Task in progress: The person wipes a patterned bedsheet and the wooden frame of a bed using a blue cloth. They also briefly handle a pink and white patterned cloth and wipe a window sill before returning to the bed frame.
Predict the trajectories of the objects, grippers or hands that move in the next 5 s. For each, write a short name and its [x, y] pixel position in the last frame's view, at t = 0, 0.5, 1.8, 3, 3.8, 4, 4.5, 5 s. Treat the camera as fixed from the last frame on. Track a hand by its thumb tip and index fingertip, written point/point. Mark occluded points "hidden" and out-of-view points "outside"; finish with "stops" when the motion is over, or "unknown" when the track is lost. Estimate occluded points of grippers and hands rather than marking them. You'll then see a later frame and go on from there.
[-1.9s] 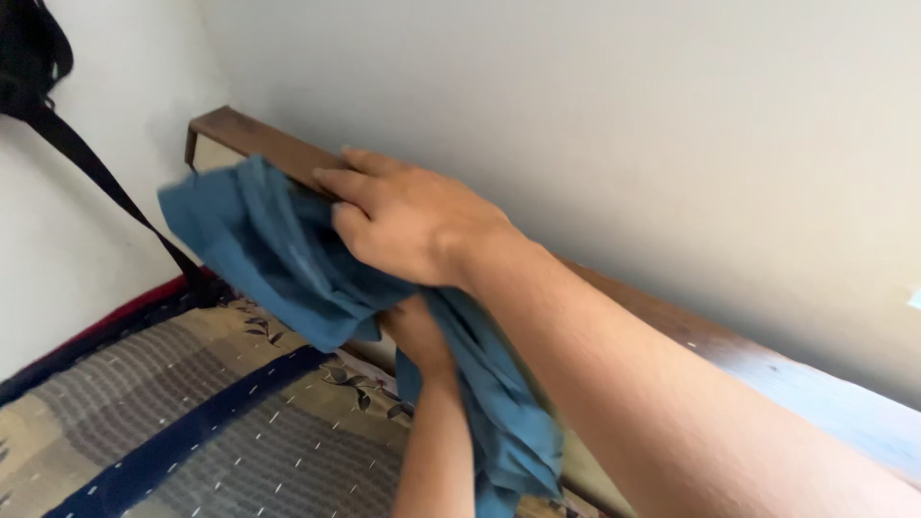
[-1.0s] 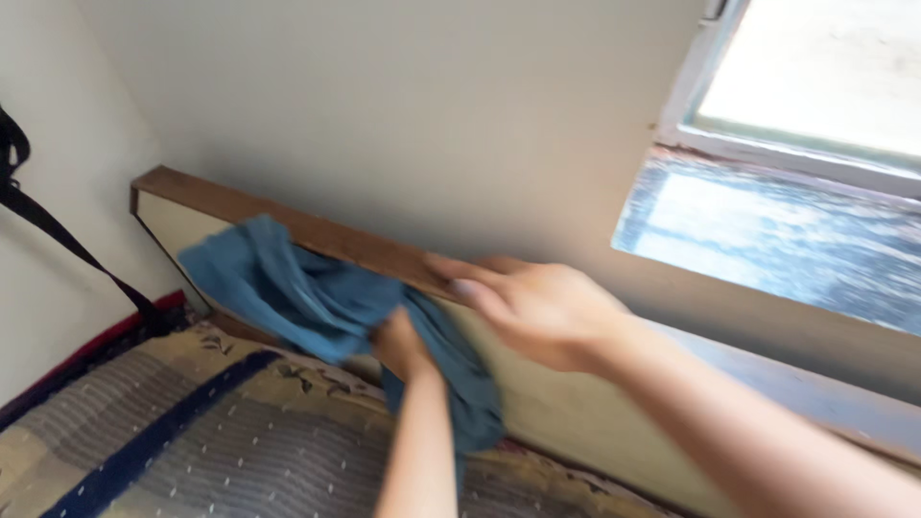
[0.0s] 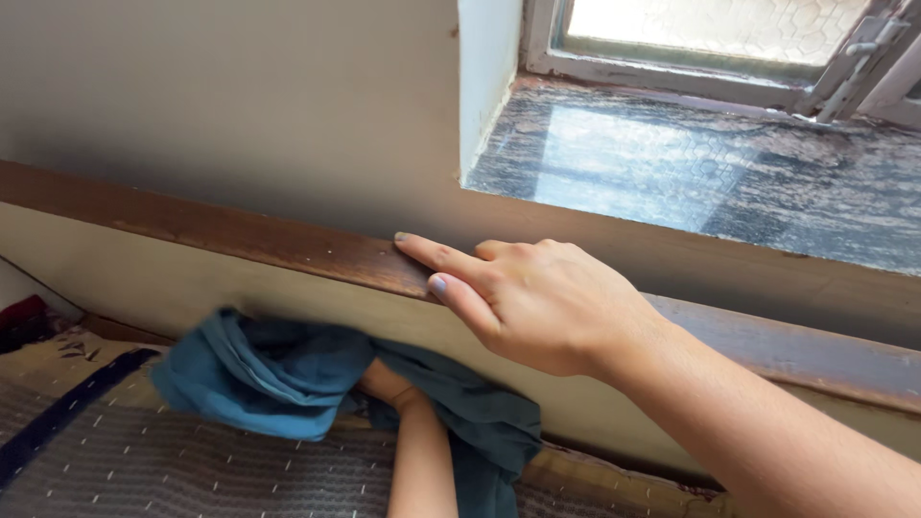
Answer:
blue cloth: [317, 381] [475, 406] [537, 364] [632, 352] [686, 443] [643, 435] [626, 411] [624, 372]
left hand: [371, 317]/[342, 316] [524, 342]/[502, 334] [617, 354]/[598, 348] [678, 337]/[588, 311] [776, 471]/[721, 394] [717, 408]/[617, 398] [645, 380]/[641, 357] [679, 352]/[609, 353]
right hand: [439, 280]/[400, 229] [503, 294]/[469, 236] [839, 333]/[807, 261] [873, 351]/[829, 285] outside/[874, 305] outside/[878, 306] [886, 343]/[846, 282] outside

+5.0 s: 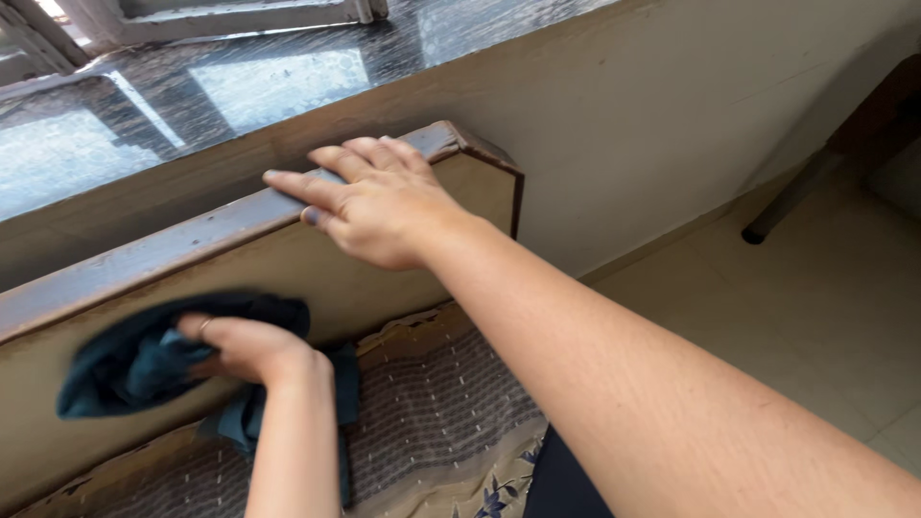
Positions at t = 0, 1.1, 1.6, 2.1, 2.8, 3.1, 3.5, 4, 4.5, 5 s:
blue cloth: [180, 367] [284, 366] [359, 340] [355, 319] [374, 295] [334, 261] [345, 280] [391, 156] [477, 229] [521, 155]
left hand: [188, 324]/[187, 352] [368, 340]/[387, 302] [470, 294]/[485, 269] [453, 285]/[473, 252] [461, 275]/[483, 239] [423, 251]/[460, 208] [360, 309]/[363, 244] [305, 99]/[381, 73] [410, 232]/[431, 138] [455, 226]/[499, 192]
right hand: [309, 209]/[273, 174] [352, 189]/[333, 152] [348, 184]/[329, 147] [348, 185]/[328, 149] [351, 184]/[332, 145] [344, 180]/[329, 144] [403, 202]/[401, 151] [405, 341]/[423, 311] [572, 212]/[516, 200] [520, 160]/[546, 124]

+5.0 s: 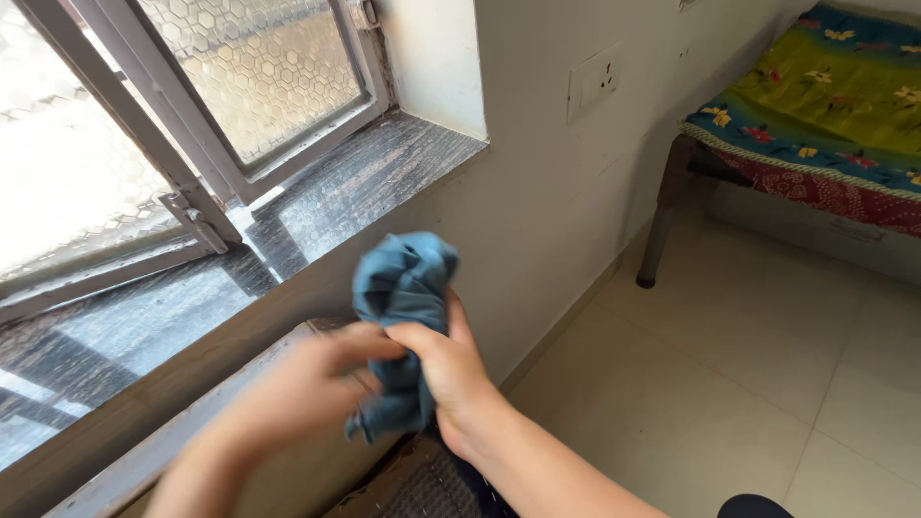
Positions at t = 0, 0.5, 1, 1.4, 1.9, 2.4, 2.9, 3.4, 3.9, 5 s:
blue cloth: [400, 317] [397, 304] [428, 342] [435, 368] [472, 414] [448, 404] [428, 480] outside outside outside
left hand: [367, 390]/[397, 346] [368, 281]/[362, 269] [407, 337]/[383, 321] [409, 341]/[381, 334] [416, 343]/[388, 335] [418, 362]/[408, 360] outside/[412, 503] outside [484, 487]/[465, 471] [597, 481]/[541, 455]
right hand: [396, 326]/[413, 283] [417, 323]/[406, 278] [433, 356]/[424, 331] [450, 390]/[439, 350] [490, 437]/[473, 408] [475, 436]/[456, 397] [458, 511]/[432, 470] outside outside outside

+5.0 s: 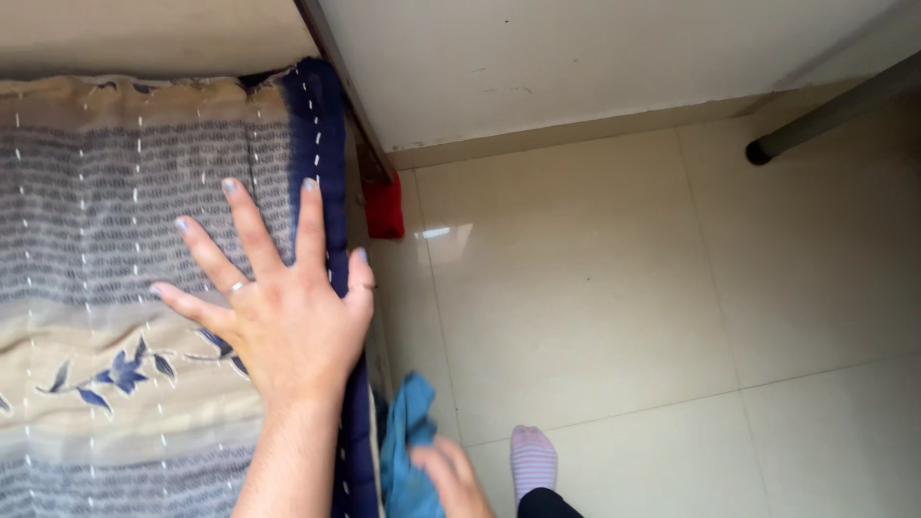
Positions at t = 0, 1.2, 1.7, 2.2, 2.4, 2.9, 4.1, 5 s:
blue cloth: [409, 449] outside outside outside outside outside outside outside
left hand: [354, 262]/[310, 189] outside outside/[300, 478] [326, 516]/[280, 470] [346, 507]/[287, 460] outside outside outside
right hand: [424, 485]/[416, 458] outside outside outside outside outside outside outside

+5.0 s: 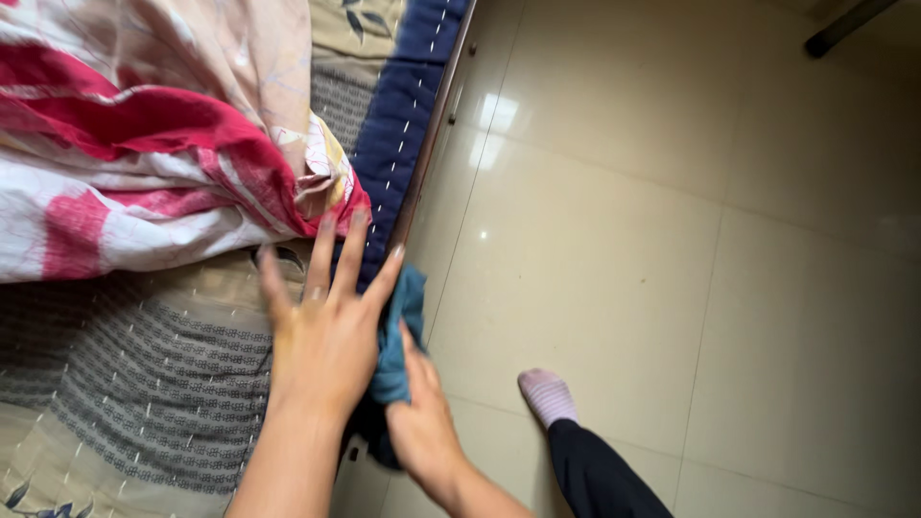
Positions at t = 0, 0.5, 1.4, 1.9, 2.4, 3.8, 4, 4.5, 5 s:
blue cloth: [396, 353] [384, 311] [298, 438] [332, 374] outside outside outside outside outside
left hand: [370, 313]/[394, 252] [330, 382]/[268, 263] [257, 512]/[188, 450] outside/[156, 438] [218, 490]/[141, 362] outside outside outside outside
right hand: [383, 373]/[399, 322] [380, 382]/[358, 306] [302, 512]/[284, 426] [333, 417]/[324, 336] outside outside outside outside/[312, 470] outside

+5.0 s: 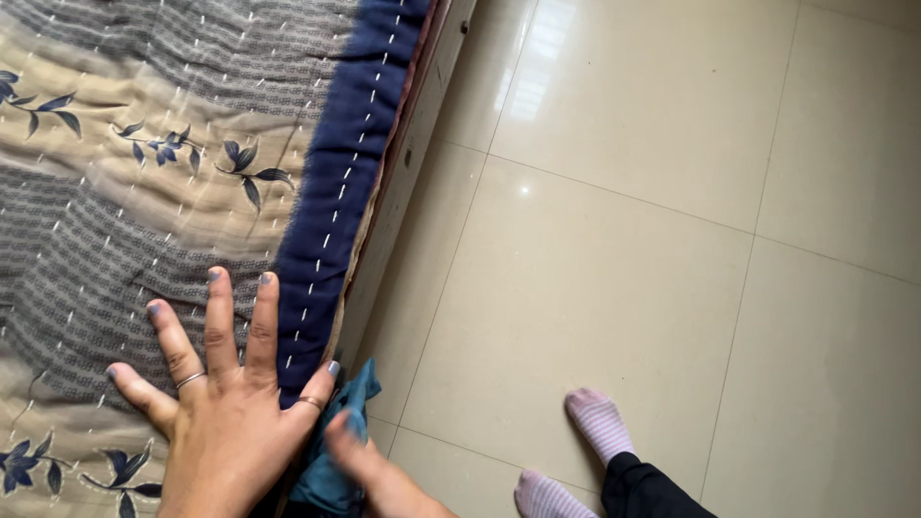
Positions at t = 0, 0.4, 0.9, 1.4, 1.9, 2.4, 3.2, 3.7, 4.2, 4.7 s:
blue cloth: [340, 439] [339, 415] [299, 483] [294, 476] outside outside outside outside outside outside
left hand: [337, 371]/[268, 267] [316, 429]/[245, 337] [295, 449]/[189, 351] outside/[93, 433] outside/[90, 469] outside/[114, 451] outside outside outside outside
right hand: [341, 412]/[313, 402] [315, 413]/[352, 351] outside/[293, 449] outside/[309, 412] outside outside outside outside outside outside

